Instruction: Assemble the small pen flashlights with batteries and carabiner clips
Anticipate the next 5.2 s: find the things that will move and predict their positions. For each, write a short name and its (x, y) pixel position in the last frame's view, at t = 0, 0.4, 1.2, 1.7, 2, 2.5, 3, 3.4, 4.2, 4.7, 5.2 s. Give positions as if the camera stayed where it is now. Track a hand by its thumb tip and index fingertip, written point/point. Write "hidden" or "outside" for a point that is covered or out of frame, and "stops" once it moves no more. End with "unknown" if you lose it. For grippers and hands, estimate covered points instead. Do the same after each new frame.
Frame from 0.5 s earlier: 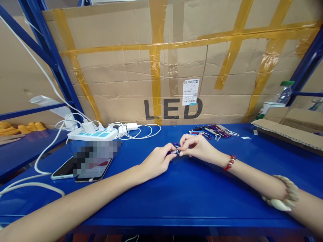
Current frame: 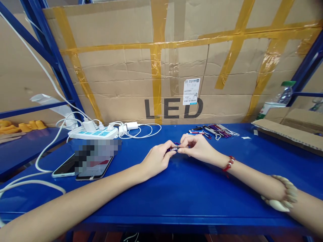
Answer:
left hand: (175, 150)/(177, 152) (175, 150)/(177, 152) (173, 149)/(176, 149) (173, 149)/(176, 150) (174, 149)/(176, 149) (173, 148)/(177, 146) (171, 145)/(175, 145) (171, 146)/(174, 147) (172, 147)/(174, 149) (171, 146)/(173, 148) (172, 145)/(175, 145)
right hand: (176, 150)/(182, 153) (175, 148)/(182, 151) (175, 147)/(181, 149) (174, 146)/(181, 150) (174, 146)/(181, 150) (174, 146)/(181, 150) (175, 144)/(173, 140) (174, 145)/(173, 144) (174, 146)/(171, 142) stops

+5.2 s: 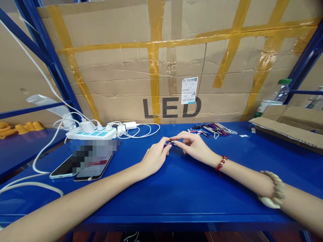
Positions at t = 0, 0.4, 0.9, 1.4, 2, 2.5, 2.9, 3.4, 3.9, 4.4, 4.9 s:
small purple pen flashlight: (169, 143) (169, 142) (169, 143) (169, 143) (169, 143) (169, 142) (169, 143) (170, 143) (171, 147) (173, 150) (171, 147)
left hand: (170, 145)/(173, 144) (171, 145)/(174, 141) (171, 145)/(174, 146) (171, 145)/(174, 144) (171, 145)/(175, 144) (172, 145)/(175, 144) (172, 145)/(175, 140) (172, 145)/(176, 144) (172, 147)/(175, 151) (174, 151)/(175, 154) (173, 149)/(175, 149)
right hand: (174, 143)/(170, 141) (174, 142)/(171, 140) (173, 142)/(171, 141) (173, 142)/(172, 140) (174, 142)/(172, 142) (173, 141)/(172, 141) (174, 140)/(172, 140) (173, 143)/(173, 143) (176, 147)/(176, 150) (178, 149)/(180, 155) (174, 148)/(182, 152)

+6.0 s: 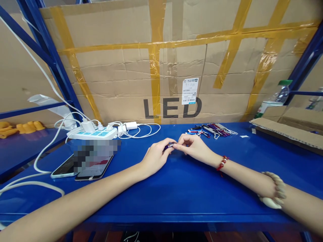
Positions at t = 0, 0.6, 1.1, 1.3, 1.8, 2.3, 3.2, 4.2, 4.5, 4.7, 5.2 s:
left hand: (173, 147)/(178, 145) (171, 145)/(174, 147) (174, 147)/(177, 148) (174, 148)/(177, 147) (174, 147)/(177, 149) (175, 148)/(178, 149) (174, 150)/(175, 152) (173, 151)/(173, 152) (173, 151)/(174, 151) (174, 150)/(175, 150) (173, 150)/(179, 147)
right hand: (172, 147)/(180, 149) (174, 145)/(175, 146) (175, 147)/(177, 147) (175, 147)/(177, 147) (175, 147)/(176, 146) (176, 148)/(178, 148) (176, 151)/(181, 151) stops

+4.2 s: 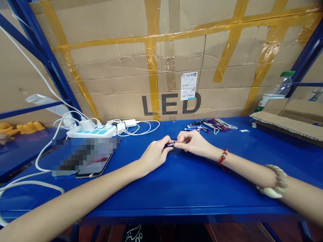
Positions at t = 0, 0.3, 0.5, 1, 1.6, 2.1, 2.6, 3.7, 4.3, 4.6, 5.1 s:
left hand: (172, 147)/(172, 148) (172, 146)/(173, 147) (172, 146)/(174, 146) (172, 146)/(178, 142) (171, 144)/(175, 144) (170, 142)/(174, 144) (171, 142)/(174, 144) stops
right hand: (172, 146)/(179, 147) (172, 146)/(179, 147) (172, 145)/(180, 146) (171, 144)/(178, 146) (171, 142)/(178, 144) (173, 142)/(172, 140) (173, 141)/(172, 141) (174, 143)/(173, 141) stops

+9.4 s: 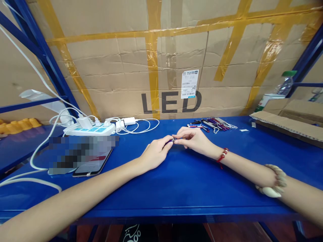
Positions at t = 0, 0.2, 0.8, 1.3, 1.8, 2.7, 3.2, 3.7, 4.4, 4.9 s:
right hand: (173, 143)/(172, 140) (174, 142)/(171, 140) (174, 140)/(171, 140) (176, 143)/(176, 143) (177, 149)/(180, 148) (175, 139)/(177, 140) (174, 138)/(173, 139) stops

